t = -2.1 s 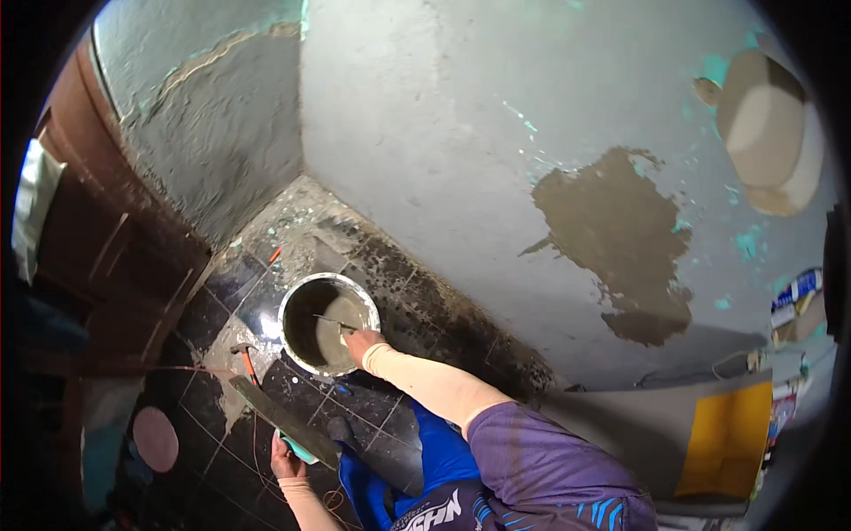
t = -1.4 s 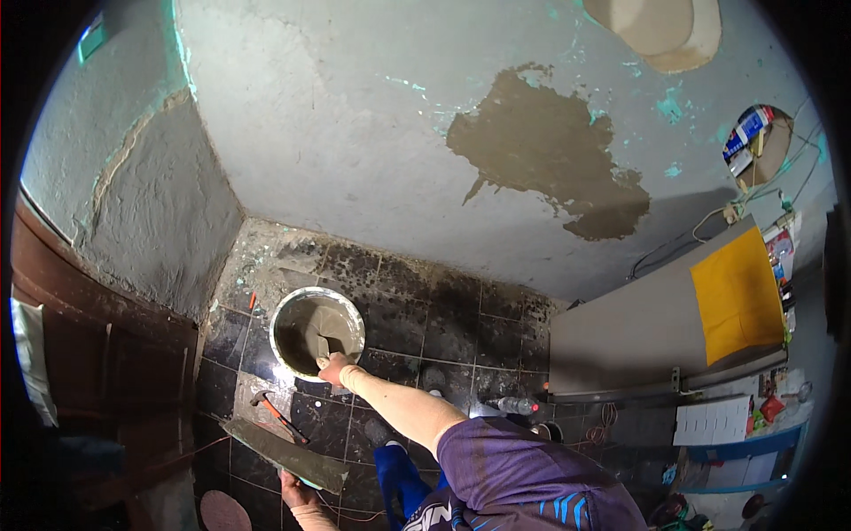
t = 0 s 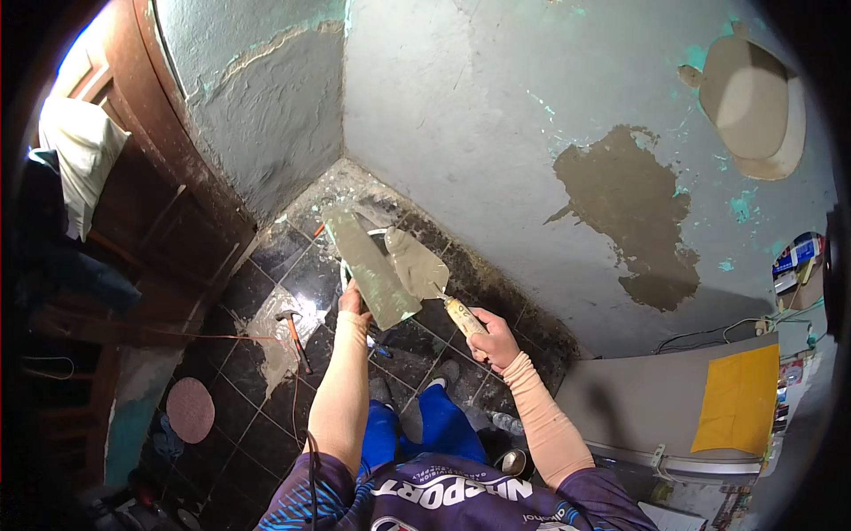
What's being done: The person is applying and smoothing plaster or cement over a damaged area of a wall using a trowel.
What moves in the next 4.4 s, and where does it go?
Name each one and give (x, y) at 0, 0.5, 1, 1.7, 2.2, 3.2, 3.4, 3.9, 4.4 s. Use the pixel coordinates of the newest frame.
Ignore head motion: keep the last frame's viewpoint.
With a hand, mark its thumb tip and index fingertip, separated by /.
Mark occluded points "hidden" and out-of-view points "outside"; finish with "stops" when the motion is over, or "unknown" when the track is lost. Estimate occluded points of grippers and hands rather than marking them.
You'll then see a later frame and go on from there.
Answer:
rectangular plastering float with green handle: (368, 267) (377, 275) (376, 287) (350, 288) (361, 281) (553, 242) (566, 234) (587, 218) (588, 211)
pointed trowel with wooden handle: (431, 281) (408, 284) (408, 287) (402, 285) (396, 288) stops
left hand: (357, 279)/(366, 272) (371, 282)/(379, 273) (365, 298)/(374, 292) (329, 303)/(342, 291) (349, 291)/(362, 281) (548, 247)/(552, 240) (562, 240)/(564, 233) (586, 222)/(585, 217) (584, 215)/(586, 214)
right hand: (467, 338)/(457, 320) (446, 341)/(444, 306) (439, 334)/(440, 301) (411, 303)/(411, 298) (438, 307)/(439, 298) (598, 352)/(593, 346) (603, 350)/(599, 349) (628, 342)/(622, 339) (627, 336)/(618, 334)

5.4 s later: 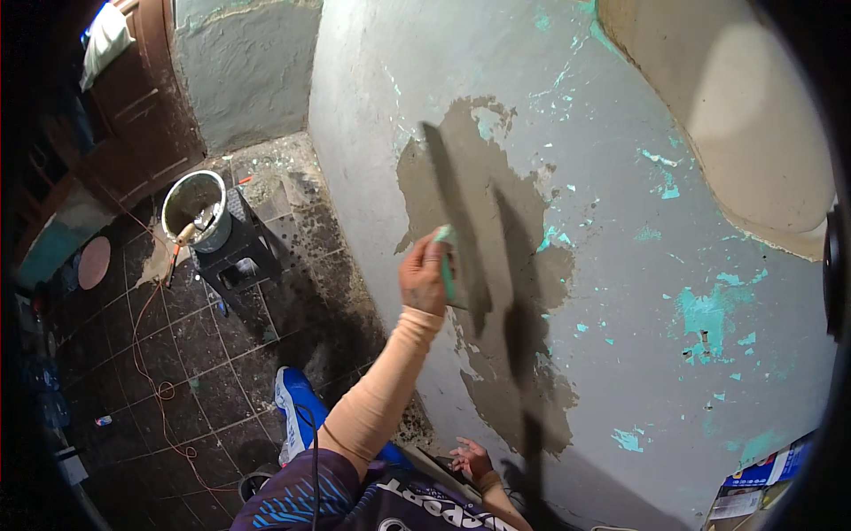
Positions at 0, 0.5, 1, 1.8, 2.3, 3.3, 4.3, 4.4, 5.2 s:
rectangular plastering float with green handle: (455, 232) (450, 243) (530, 240) (551, 216) (484, 198) (512, 143) (488, 207) (504, 218) (503, 219)
left hand: (434, 240)/(443, 230) (435, 256)/(433, 250) (496, 265)/(496, 248) (519, 241)/(516, 225) (468, 197)/(465, 198) (478, 151)/(475, 154) (461, 233)/(462, 212) (472, 250)/(476, 228) (473, 252)/(476, 233)
right hand: (459, 451)/(456, 440) (462, 466)/(461, 457) (457, 456)/(454, 446) (454, 449)/(450, 441) (452, 465)/(448, 456) (457, 462)/(452, 452) (451, 467)/(447, 457) (453, 469)/(448, 459) (455, 473)/(452, 465)

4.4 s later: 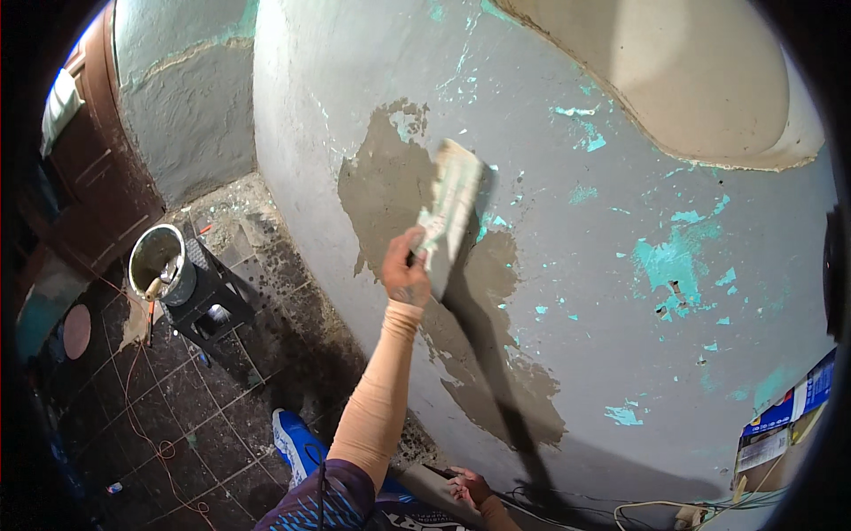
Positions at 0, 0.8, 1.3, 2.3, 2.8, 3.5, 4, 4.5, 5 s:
rectangular plastering float with green handle: (449, 216) (449, 218) (388, 207) (376, 277) (451, 191) (286, 320) (118, 316) (96, 343) (101, 315)
pointed trowel with wooden handle: (161, 277) (161, 277) (161, 277) (161, 277) (161, 277) (161, 277) (161, 277) (127, 253) (130, 253)
left hand: (423, 255)/(423, 232) (425, 257)/(424, 237) (381, 239)/(377, 220) (342, 283)/(347, 289) (426, 195)/(431, 195) (266, 329)/(272, 320) (109, 331)/(114, 321) (88, 351)/(91, 345) (93, 320)/(99, 315)
right hand: (458, 479)/(453, 470) (462, 483)/(458, 475) (457, 474)/(452, 464) (434, 488)/(428, 479) (461, 479)/(454, 469) (410, 448)/(406, 438) (261, 335)/(264, 332) (164, 288)/(180, 285) (170, 297)/(179, 295)

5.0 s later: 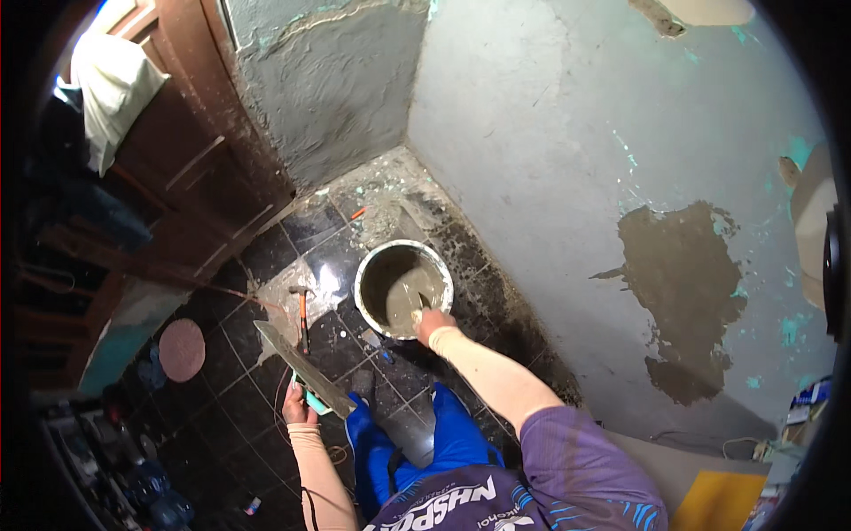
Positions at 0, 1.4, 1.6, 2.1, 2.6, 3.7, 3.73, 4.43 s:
rectangular plastering float with green handle: (306, 370) (373, 310) (376, 299) (392, 294) (383, 295) (395, 293) (389, 293) (385, 293)
pointed trowel with wooden handle: (423, 307) (429, 306) (431, 302) (406, 305) (392, 306) (418, 290) (405, 288) (438, 292)
left hand: (296, 381)/(299, 369) (356, 318)/(369, 313) (365, 309)/(377, 304) (377, 299)/(389, 296) (367, 304)/(379, 298) (376, 299)/(390, 299) (372, 299)/(386, 299) (366, 304)/(383, 299)
right hand: (415, 325)/(424, 318) (451, 355)/(456, 364) (456, 357)/(461, 369) (423, 359)/(442, 359) (416, 360)/(433, 358) (432, 344)/(449, 340) (428, 343)/(445, 339) (446, 349)/(461, 352)

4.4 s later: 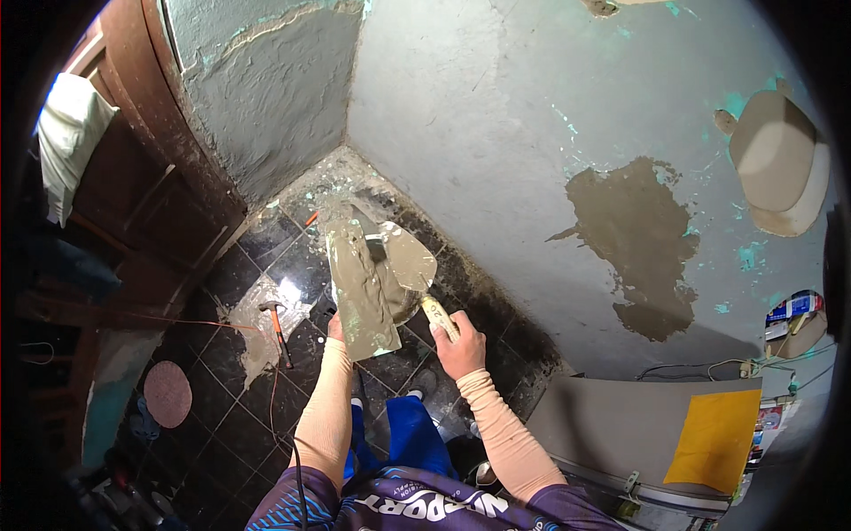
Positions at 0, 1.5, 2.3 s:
rectangular plastering float with green handle: (359, 289) (550, 253) (570, 228)
pointed trowel with wooden handle: (416, 276) (404, 294) (404, 294)
left hand: (343, 303)/(358, 296) (546, 260)/(551, 252) (575, 237)/(572, 229)
right hand: (433, 327)/(447, 327) (583, 371)/(580, 367) (608, 361)/(602, 361)

